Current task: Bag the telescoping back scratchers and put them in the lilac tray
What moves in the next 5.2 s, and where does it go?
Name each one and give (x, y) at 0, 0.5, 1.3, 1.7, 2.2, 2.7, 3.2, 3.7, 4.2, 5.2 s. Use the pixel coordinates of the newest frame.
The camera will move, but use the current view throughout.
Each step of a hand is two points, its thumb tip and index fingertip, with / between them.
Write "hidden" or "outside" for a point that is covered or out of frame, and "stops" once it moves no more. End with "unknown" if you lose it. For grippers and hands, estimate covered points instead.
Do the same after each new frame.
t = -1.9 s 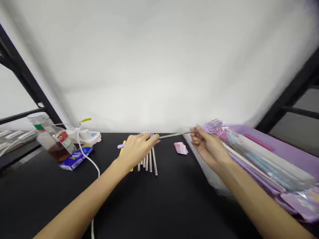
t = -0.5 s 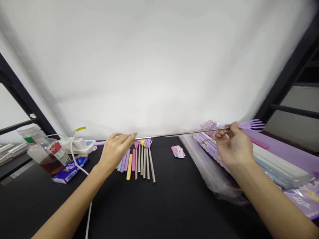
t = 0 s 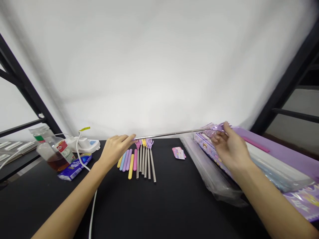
purple telescoping back scratcher: (169, 134) (159, 142) (174, 134) (182, 137) (189, 136) (165, 143) (162, 143) (172, 133) (185, 132) (174, 142)
left hand: (134, 140)/(135, 137) (153, 144)/(152, 142) (133, 138)/(137, 136) (146, 141)/(152, 137) (151, 143)/(149, 139) (155, 147)/(153, 143) (160, 147)/(157, 144) (132, 137)/(136, 137) (135, 136)/(135, 138) (152, 145)/(156, 145)
right hand: (221, 120)/(223, 128) (176, 137)/(177, 145) (228, 126)/(225, 130) (202, 123)/(199, 132) (203, 125)/(206, 132) (180, 136)/(180, 139) (177, 138)/(179, 145) (212, 124)/(214, 131) (225, 125)/(215, 129) (183, 133)/(177, 140)

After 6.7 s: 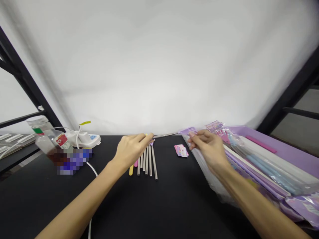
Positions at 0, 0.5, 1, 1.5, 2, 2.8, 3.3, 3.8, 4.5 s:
purple telescoping back scratcher: (164, 135) (161, 133) (165, 143) (167, 145) (171, 151) (163, 145) (164, 143) (168, 144) (177, 148)
clear plastic sleeve bag: hidden hidden hidden hidden hidden (213, 167) (212, 162) (179, 183) (146, 145)
left hand: (150, 140)/(150, 136) (151, 140)/(150, 137) (157, 149)/(160, 146) (158, 150)/(161, 147) (163, 154)/(165, 150) (156, 149)/(157, 148) (160, 148)/(159, 148) (172, 151)/(174, 153) (148, 137)/(137, 124)
right hand: (189, 132)/(194, 136) (195, 128)/(194, 125) (204, 152)/(200, 146) (194, 147)/(192, 128) (203, 126)/(183, 121) (207, 151)/(204, 146) (205, 145)/(201, 141) (170, 144)/(169, 151) (179, 154)/(177, 148)

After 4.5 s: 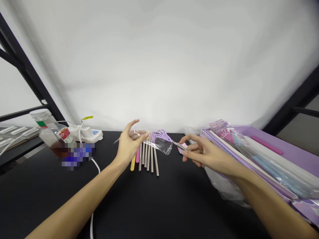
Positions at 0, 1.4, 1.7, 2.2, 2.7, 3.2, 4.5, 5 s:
purple telescoping back scratcher: (180, 146) (151, 140) (149, 139) (148, 138) (153, 139) (163, 153) (176, 187) (174, 191)
clear plastic sleeve bag: (149, 141) (146, 135) (147, 137) (148, 137) (152, 139) (162, 151) (181, 188) (177, 189)
left hand: (150, 134)/(140, 120) (165, 142)/(165, 139) (158, 138)/(156, 132) (159, 139)/(158, 131) (168, 151)/(168, 145) (144, 126)/(143, 121) (164, 145)/(160, 132) (165, 149)/(158, 129)
right hand: (182, 152)/(179, 146) (171, 163)/(177, 159) (175, 160)/(178, 158) (181, 158)/(172, 153) (170, 160)/(174, 160) (176, 175)/(185, 170) (166, 165)/(170, 169) (182, 153)/(179, 142)

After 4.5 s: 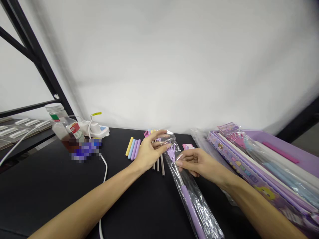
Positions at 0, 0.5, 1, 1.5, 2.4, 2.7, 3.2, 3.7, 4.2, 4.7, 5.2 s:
purple telescoping back scratcher: (183, 187) (181, 192) (181, 197) (181, 197) (180, 198) (180, 198) (178, 201) (177, 203) (175, 201) stops
clear plastic sleeve bag: (188, 189) (184, 189) (185, 193) (185, 192) (184, 192) (184, 193) (181, 194) (181, 195) (180, 194) (178, 193) (176, 195)
pink label card: (188, 147) (188, 147) (188, 147) (192, 149) (193, 149) (197, 143) (182, 137) (181, 139) (182, 137) (184, 141) (186, 142)
left hand: (172, 145)/(168, 132) (173, 149)/(165, 128) (177, 155)/(171, 133) (177, 156)/(171, 133) (177, 158)/(173, 135) (178, 158)/(173, 134) (180, 162)/(176, 134) (182, 164)/(174, 134) (180, 161)/(172, 131) stops
right hand: (174, 165)/(177, 169) (189, 154)/(185, 143) (190, 154)/(184, 142) (191, 154)/(182, 140) (191, 152)/(185, 144) (193, 142)/(190, 142) (183, 137)/(180, 137) (181, 139)/(178, 137) (182, 140)/(178, 138) (183, 142)/(183, 140) (182, 144)/(184, 138)

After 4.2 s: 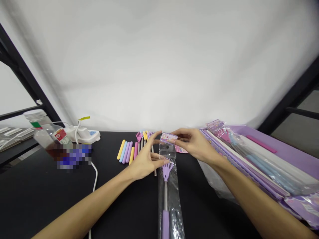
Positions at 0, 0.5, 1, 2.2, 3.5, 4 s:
purple telescoping back scratcher: (166, 201) (165, 201) (164, 201) (163, 200) (180, 178) (246, 146)
clear plastic sleeve bag: (170, 194) (169, 193) (167, 195) (166, 194) (182, 178) (246, 146)
pink label card: (168, 138) (170, 142) (171, 142) (170, 148) (152, 130) (206, 107)
left hand: (170, 161)/(161, 132) (170, 162)/(161, 132) (170, 160)/(162, 133) (171, 159)/(161, 133) (159, 139)/(156, 137) (201, 135)/(199, 131)
right hand: (171, 140)/(168, 138) (172, 142)/(172, 140) (171, 144)/(172, 138) (170, 143)/(167, 141) (169, 160)/(175, 153) (230, 138)/(231, 134)

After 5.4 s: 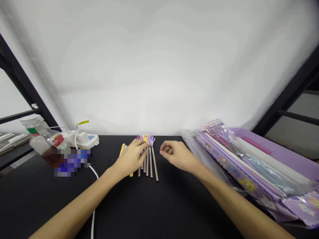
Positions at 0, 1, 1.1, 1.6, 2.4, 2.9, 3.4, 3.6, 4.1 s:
yellow handle grip: (122, 149) (100, 154) (96, 159) (105, 150) (122, 134) (127, 141) (128, 139) (128, 140) (151, 137)
metal rod with purple claw: (154, 159) (160, 161) (161, 160) (163, 160) (158, 160) (161, 164) stops
metal rod with purple claw: (151, 158) (151, 158) (151, 158) (151, 158) (151, 158) (155, 163) stops
metal rod with yellow claw: (148, 157) (148, 157) (148, 157) (148, 157) (148, 157) (148, 157) (150, 151) (156, 149) (185, 136)
left hand: (147, 150)/(153, 148) (125, 150)/(127, 148) (126, 153)/(127, 150) (116, 152)/(115, 154) (128, 134)/(126, 132) (130, 139)/(126, 140) (126, 139)/(126, 147) (128, 142)/(126, 148) (149, 144)/(152, 140)
right hand: (162, 153)/(161, 154) (160, 165)/(157, 159) (162, 165)/(159, 158) (165, 164)/(161, 155) (155, 154)/(155, 154) (149, 156)/(148, 154) (150, 150)/(152, 145) (154, 147)/(158, 142) (184, 131)/(181, 137)

